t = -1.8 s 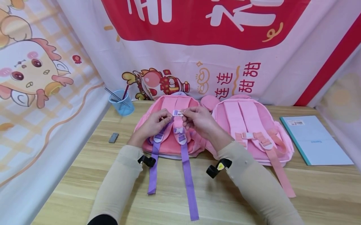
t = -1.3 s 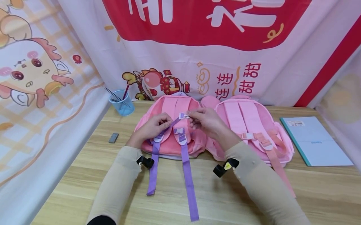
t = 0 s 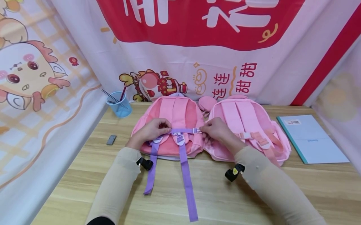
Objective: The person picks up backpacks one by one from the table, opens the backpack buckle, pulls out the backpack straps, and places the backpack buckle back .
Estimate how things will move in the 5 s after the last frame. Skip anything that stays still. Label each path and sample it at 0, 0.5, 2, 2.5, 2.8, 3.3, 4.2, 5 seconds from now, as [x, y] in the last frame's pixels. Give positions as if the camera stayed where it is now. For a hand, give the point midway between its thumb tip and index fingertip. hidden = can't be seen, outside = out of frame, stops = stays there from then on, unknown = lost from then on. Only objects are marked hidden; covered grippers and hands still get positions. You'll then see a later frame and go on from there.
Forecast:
left hand: [168, 129] [169, 129] [200, 122] [217, 127] [226, 128] [235, 134] [238, 136] [239, 135]
right hand: [198, 131] [198, 132] [233, 122] [246, 124] [251, 128] [248, 135] stops

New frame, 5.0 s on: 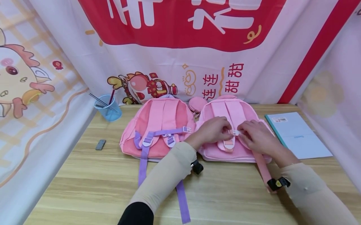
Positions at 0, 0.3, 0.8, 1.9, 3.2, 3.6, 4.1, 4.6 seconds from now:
left hand: [228, 134] [228, 134] [228, 134] [227, 133] [226, 126] [227, 123] [226, 121] [227, 119]
right hand: [234, 135] [233, 135] [232, 135] [235, 131] [241, 132] [231, 130] [231, 128] [236, 120]

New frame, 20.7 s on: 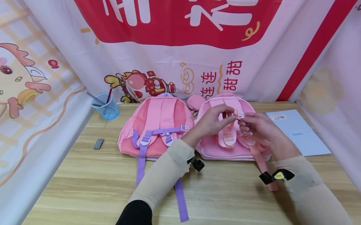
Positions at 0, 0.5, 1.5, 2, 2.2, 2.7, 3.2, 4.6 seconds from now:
right hand: [235, 115] [236, 114] [238, 114] [242, 113] [242, 112] [242, 112] [240, 112] [239, 115]

